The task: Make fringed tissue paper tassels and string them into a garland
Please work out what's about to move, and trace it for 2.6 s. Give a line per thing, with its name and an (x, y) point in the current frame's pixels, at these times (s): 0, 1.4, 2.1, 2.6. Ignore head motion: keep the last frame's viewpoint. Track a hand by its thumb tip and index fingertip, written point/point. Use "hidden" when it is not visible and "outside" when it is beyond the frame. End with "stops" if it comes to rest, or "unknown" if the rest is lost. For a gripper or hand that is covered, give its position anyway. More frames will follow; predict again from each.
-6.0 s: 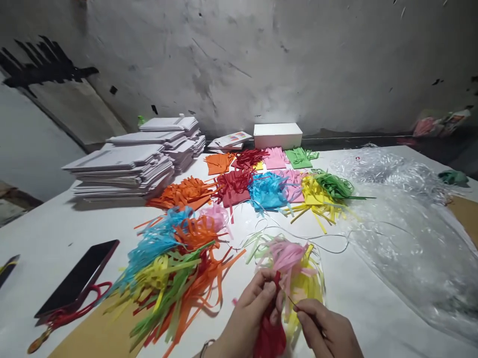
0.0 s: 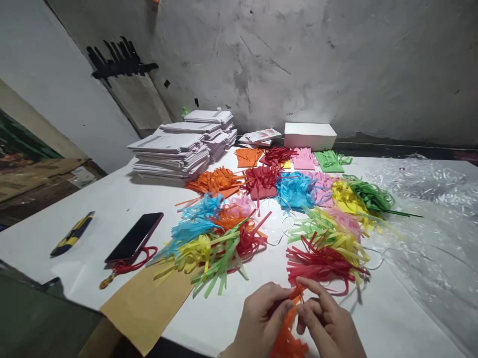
orange tissue tassel: (288, 333) (297, 321) (291, 356) (278, 333)
white string with needle: (302, 296) (330, 303) (308, 306) (311, 311)
left hand: (290, 302)/(296, 302) (294, 306)/(307, 307) (297, 307)/(296, 314) (269, 276)/(272, 282)
right hand: (303, 300)/(296, 283) (342, 349)/(331, 345) (313, 309)/(302, 281) (329, 324)/(325, 333)

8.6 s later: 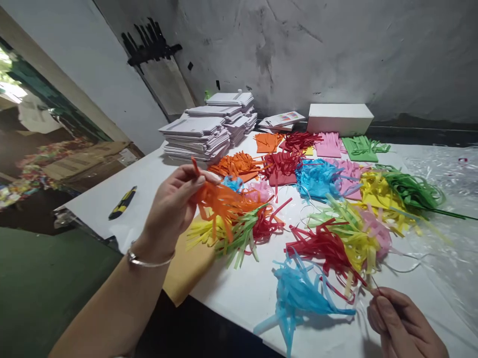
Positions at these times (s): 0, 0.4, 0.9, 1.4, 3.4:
orange tissue tassel: (220, 202) (250, 274) (289, 316) (282, 328) (277, 306)
white string with needle: (373, 285) (344, 288) (313, 280) (310, 282) (307, 299)
left hand: (211, 178)/(206, 177) (265, 246)/(265, 246) (303, 268)/(302, 272) (296, 271)/(296, 289) (304, 294)/(296, 301)
right hand: (374, 298)/(372, 294) (346, 301)/(341, 291) (320, 293)/(311, 283) (320, 298)/(308, 292) (309, 307)/(298, 283)

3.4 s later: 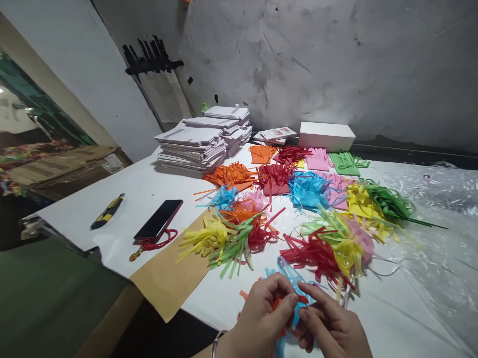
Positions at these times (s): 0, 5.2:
orange tissue tassel: (275, 310) (355, 283)
green tissue tassel: (236, 245) (200, 256)
left hand: (300, 295)/(292, 305) (220, 243)/(229, 250)

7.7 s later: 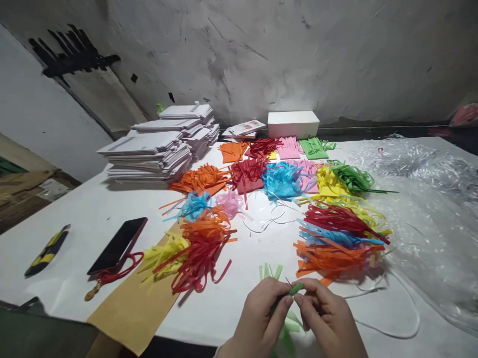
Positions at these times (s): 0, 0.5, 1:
white string with needle: (291, 285) (294, 286) (304, 284)
left hand: (288, 299)/(298, 295) (291, 293)/(295, 295) (289, 289)/(289, 282)
right hand: (297, 293)/(290, 290) (296, 292)/(290, 288) (310, 284)/(303, 269)

